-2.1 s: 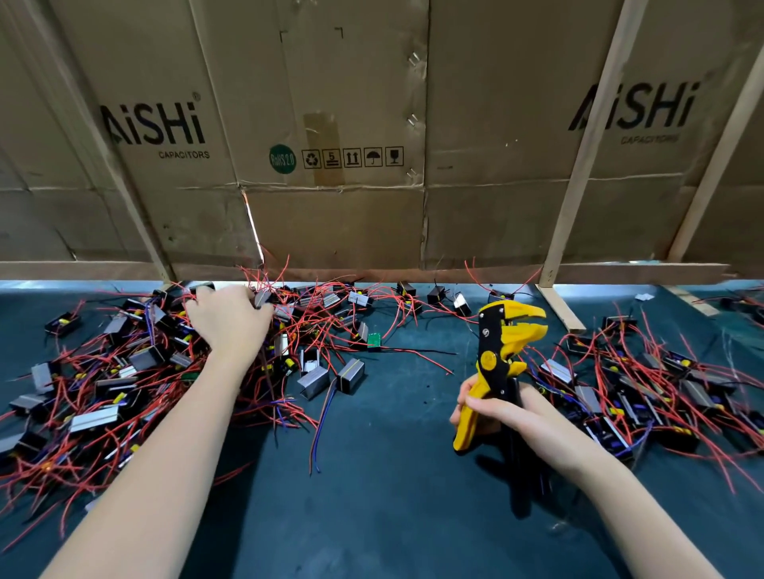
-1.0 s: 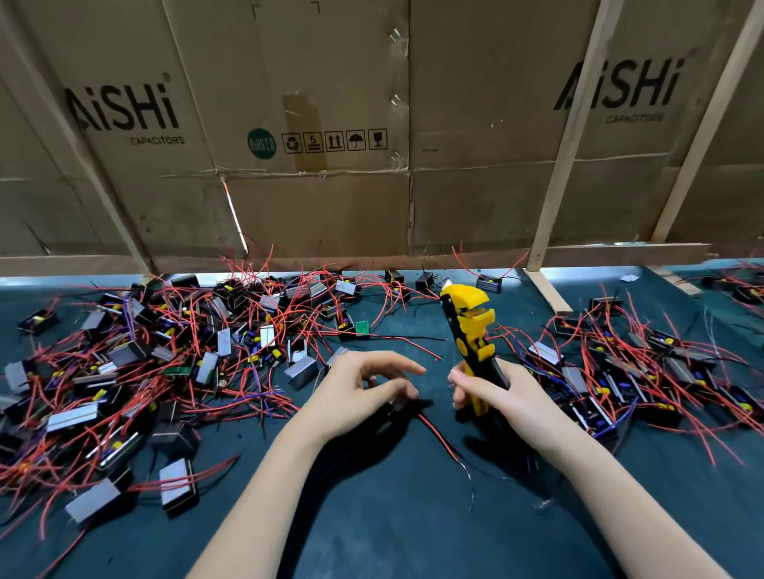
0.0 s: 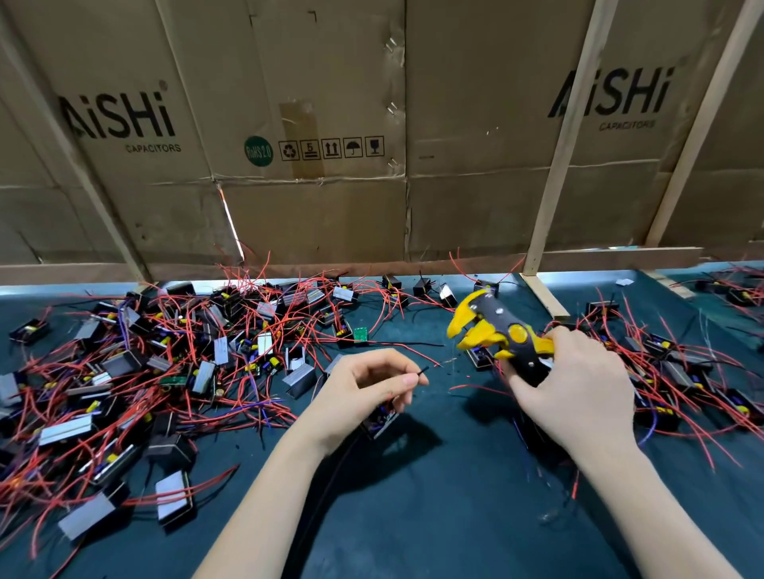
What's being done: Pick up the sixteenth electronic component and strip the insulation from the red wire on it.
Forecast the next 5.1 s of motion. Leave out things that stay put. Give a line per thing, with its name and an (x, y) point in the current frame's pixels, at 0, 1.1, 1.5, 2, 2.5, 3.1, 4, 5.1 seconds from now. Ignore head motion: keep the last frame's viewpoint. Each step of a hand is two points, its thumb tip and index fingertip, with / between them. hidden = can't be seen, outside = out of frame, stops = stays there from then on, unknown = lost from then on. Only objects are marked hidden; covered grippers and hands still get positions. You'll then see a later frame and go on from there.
yellow and black wire stripper: (516, 335) (476, 358) (507, 337) (478, 353) (472, 355) (470, 350) (528, 328) (474, 348)
small black component with wires: (380, 420) (385, 447) (380, 439) (384, 429) (388, 431) (389, 431) hidden hidden
left hand: (415, 378)/(422, 384) (415, 383)/(415, 391) (410, 358)/(405, 396) (398, 361)/(393, 391) (402, 366)/(399, 395) (405, 365)/(401, 395) (414, 377)/(434, 353) (268, 339)/(253, 344)
right hand: (504, 371)/(547, 363) (470, 395)/(516, 399) (490, 357)/(540, 363) (476, 385)/(522, 378) (470, 387)/(515, 383) (464, 378)/(512, 365) (486, 337)/(484, 368) (460, 362)/(452, 391)

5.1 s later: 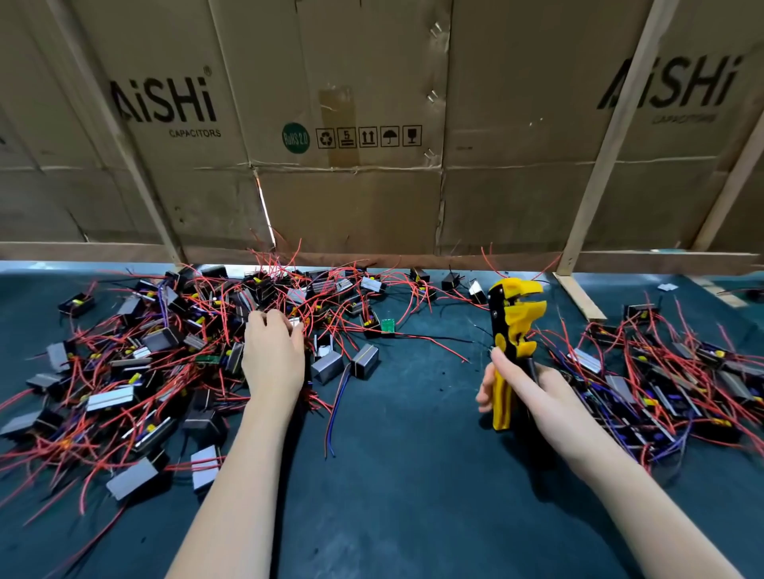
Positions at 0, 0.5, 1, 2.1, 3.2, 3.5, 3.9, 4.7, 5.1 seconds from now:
yellow and black wire stripper: (509, 345) (503, 346) (503, 348) (503, 350) (517, 348) (523, 347) (519, 345) (515, 351) (493, 365)
small black and silver component with wires: hidden (287, 303) (282, 300) (282, 292) (400, 382) (404, 396) (406, 403) (410, 419) (408, 422)
left hand: (298, 325)/(283, 329) (281, 308)/(270, 299) (275, 312)/(281, 295) (277, 303)/(267, 278) (397, 378)/(394, 365) (415, 379)/(422, 372) (445, 389)/(450, 387) (424, 374)/(425, 378) (432, 371)/(431, 383)
right hand: (495, 359)/(482, 387) (487, 368)/(478, 387) (484, 372)/(477, 388) (478, 373)/(478, 389) (490, 368)/(496, 393) (490, 365)/(524, 394) (493, 365)/(529, 394) (494, 370)/(532, 382) (488, 392)/(537, 383)

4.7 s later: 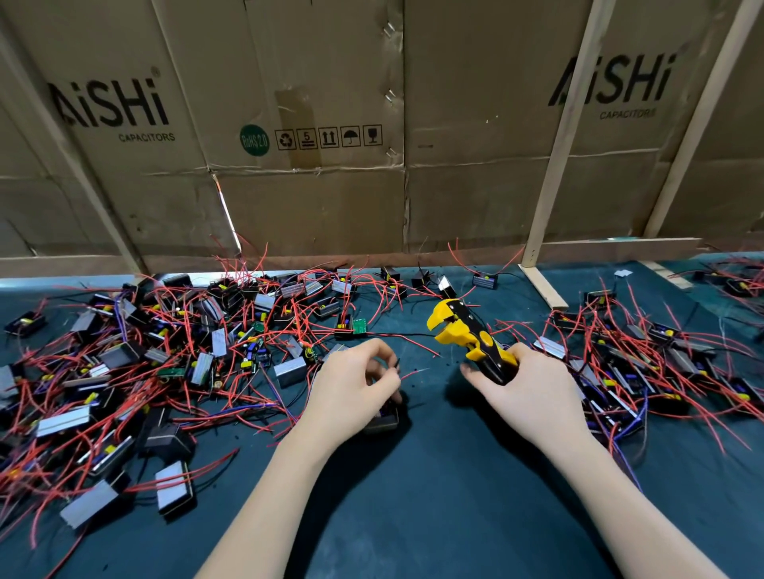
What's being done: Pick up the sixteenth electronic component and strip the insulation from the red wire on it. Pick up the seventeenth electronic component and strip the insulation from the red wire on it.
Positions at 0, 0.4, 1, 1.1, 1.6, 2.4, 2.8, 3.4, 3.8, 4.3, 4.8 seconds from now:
yellow and black wire stripper: (481, 343) (462, 358) (459, 355) (460, 355) (465, 348) (474, 350) (464, 352) (461, 353) (482, 332) (552, 313) (493, 332)
left hand: (394, 372)/(395, 376) (402, 368)/(401, 380) (401, 372)/(402, 386) (401, 371)/(403, 385) (404, 389)/(402, 389) (395, 375)/(387, 374) (399, 376)/(390, 370) (399, 377)/(390, 371) (395, 378)/(391, 378) (386, 351)/(392, 318) (188, 343)/(178, 340)
right hand: (462, 363)/(499, 372) (459, 385)/(504, 373) (466, 398)/(506, 380) (468, 400)/(507, 386) (462, 373)/(511, 361) (470, 378)/(518, 372) (459, 380)/(507, 372) (459, 383)/(498, 384) (465, 353)/(512, 351) (519, 319)/(548, 323) (468, 347)/(477, 371)

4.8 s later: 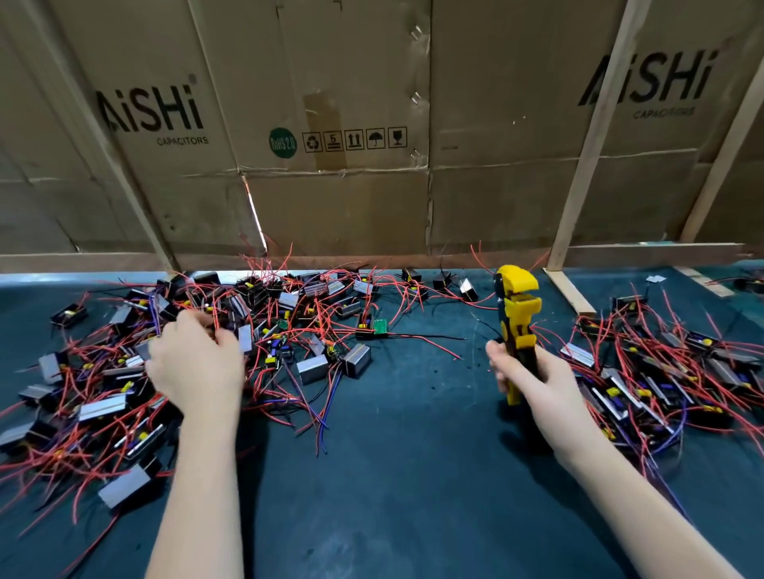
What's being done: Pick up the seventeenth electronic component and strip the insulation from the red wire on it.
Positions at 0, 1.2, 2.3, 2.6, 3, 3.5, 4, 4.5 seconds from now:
yellow and black wire stripper: (517, 335) (521, 337) (520, 336) (521, 337) (524, 337) (540, 331) (531, 336) (531, 336)
small black and silver component with wires: (239, 308) (238, 313) (374, 323) (427, 405) (427, 414) (430, 400) (410, 425) (413, 419)
left hand: (216, 338)/(207, 335) (253, 328)/(223, 316) (364, 341)/(366, 318) (424, 400)/(426, 388) (403, 415)/(422, 408) (417, 387)/(428, 387) (408, 399)/(416, 390) (411, 384)/(420, 386)
right hand: (491, 349)/(499, 374) (494, 344)/(506, 377) (490, 344)/(506, 375) (494, 346)/(505, 375) (496, 343)/(509, 371) (512, 337)/(516, 363) (499, 344)/(520, 376) (498, 344)/(521, 377)

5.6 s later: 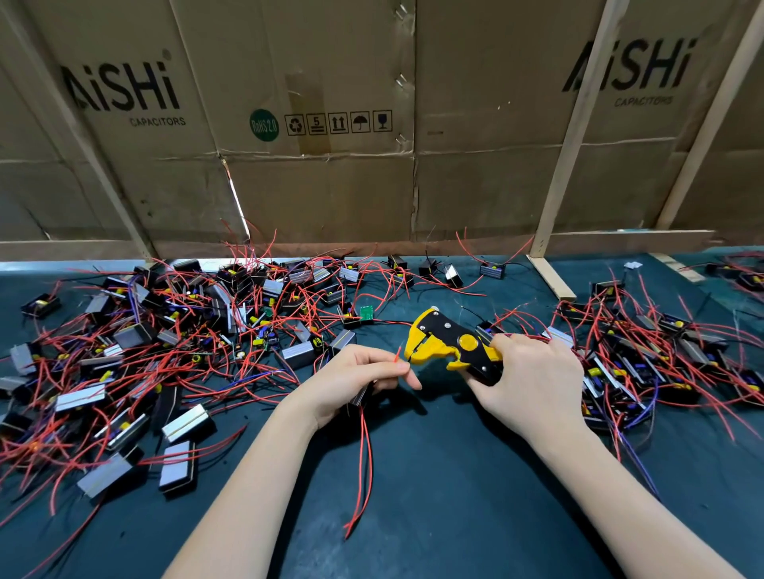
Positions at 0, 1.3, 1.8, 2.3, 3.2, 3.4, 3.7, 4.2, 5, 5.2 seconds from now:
yellow and black wire stripper: (467, 344) (477, 345) (484, 335) (474, 343) (467, 343) (467, 344) (469, 344) (513, 310) (499, 319) (479, 327)
small black and silver component with wires: (359, 396) (369, 403) (368, 408) (380, 403) (379, 398) (379, 399) (378, 399) (382, 394) hidden hidden
left hand: (410, 367)/(415, 389) (405, 362)/(402, 383) (409, 378)/(409, 388) (417, 372)/(418, 379) (409, 363)/(411, 372) (408, 362)/(411, 373) (410, 361)/(412, 372) (408, 408)/(389, 389) (285, 306)/(285, 282) (224, 313)/(221, 290)
right hand: (464, 379)/(504, 375) (466, 367)/(500, 361) (470, 358)/(510, 361) (468, 370)/(505, 356) (471, 377)/(503, 352) (474, 380)/(503, 364) (475, 389)/(506, 383) (485, 323)/(524, 348) (478, 332)/(469, 358) (459, 351)/(453, 363)

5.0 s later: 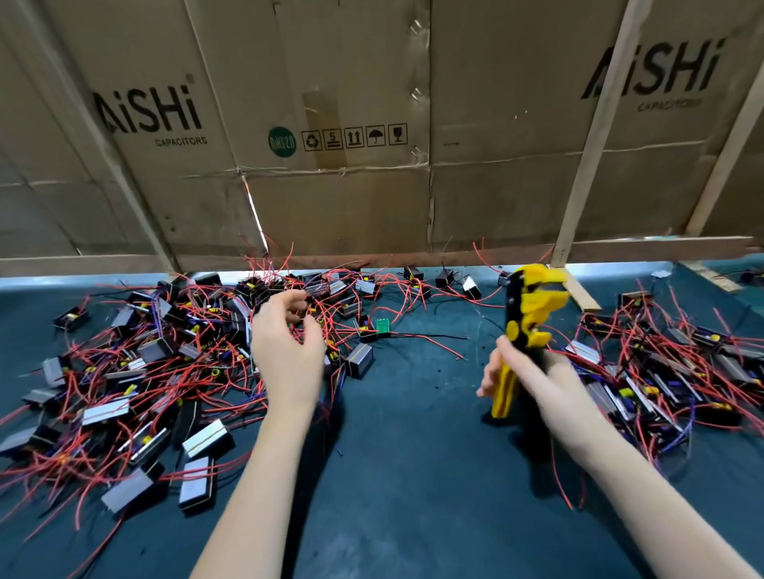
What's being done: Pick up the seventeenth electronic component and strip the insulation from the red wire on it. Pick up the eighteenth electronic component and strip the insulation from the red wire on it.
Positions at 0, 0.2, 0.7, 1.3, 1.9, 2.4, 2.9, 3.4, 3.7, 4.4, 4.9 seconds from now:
yellow and black wire stripper: (521, 335) (499, 344) (502, 350) (500, 351) (500, 347) (501, 347) (503, 343) (504, 344) (506, 342) (527, 333) (513, 340)
black and silver component with red and blue wires: (186, 420) (186, 420) (186, 420) hidden hidden hidden (288, 402) (332, 476) (397, 436) (494, 442) (425, 444)
left hand: (302, 321)/(302, 296) (242, 327)/(240, 305) (221, 350)/(224, 333) (237, 370)/(237, 360) (212, 398)/(199, 392) (214, 418)/(191, 407) (262, 318)/(267, 286) (335, 495)/(350, 453) (416, 446)/(411, 415) (425, 407)/(428, 405) (434, 363)/(420, 372)
right hand: (498, 350)/(489, 375) (478, 369)/(473, 380) (492, 383)/(466, 362) (492, 381)/(464, 368) (493, 379)/(465, 367) (491, 375)/(465, 364) (493, 369)/(467, 362) (495, 370)/(467, 364) (494, 366)/(468, 363) (507, 345)/(493, 375) (482, 371)/(485, 379)

